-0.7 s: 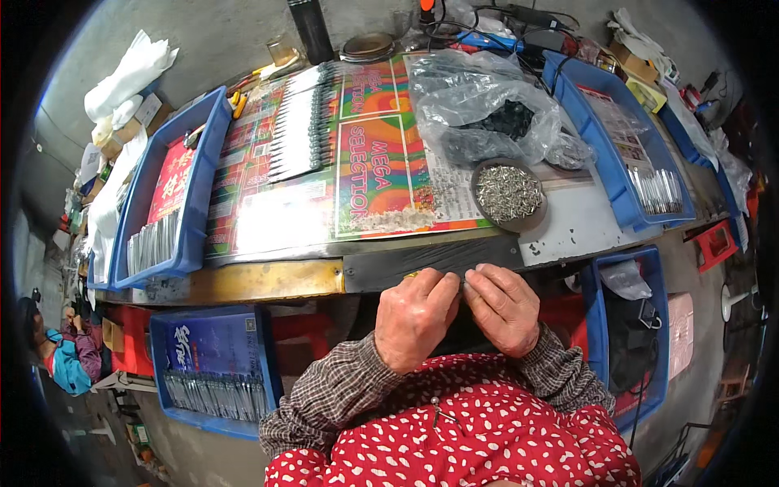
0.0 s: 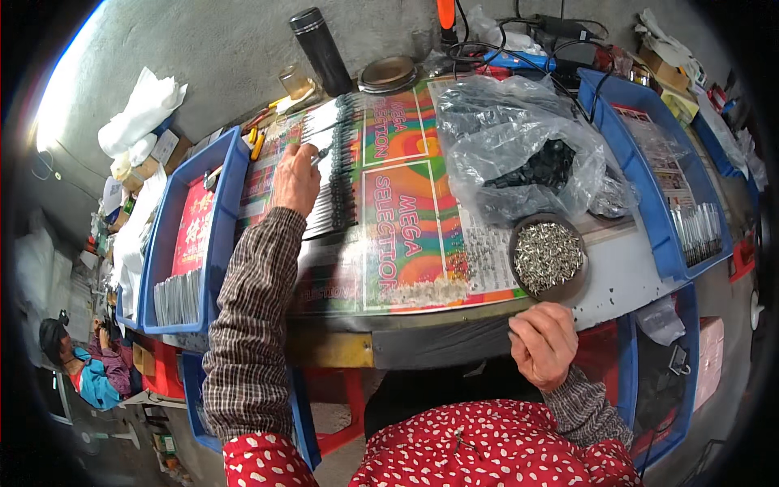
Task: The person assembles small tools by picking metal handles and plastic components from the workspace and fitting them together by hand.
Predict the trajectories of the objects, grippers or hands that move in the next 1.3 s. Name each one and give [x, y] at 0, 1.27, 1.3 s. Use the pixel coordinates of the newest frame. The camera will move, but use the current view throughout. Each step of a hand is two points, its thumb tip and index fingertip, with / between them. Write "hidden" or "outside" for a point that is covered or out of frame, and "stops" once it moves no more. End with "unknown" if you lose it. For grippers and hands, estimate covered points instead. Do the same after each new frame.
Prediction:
left hand: [309, 168]/[313, 151] [326, 171]/[323, 140] [320, 197]/[309, 156]
right hand: [514, 329]/[515, 319] [562, 389]/[585, 365] [584, 413]/[615, 378]

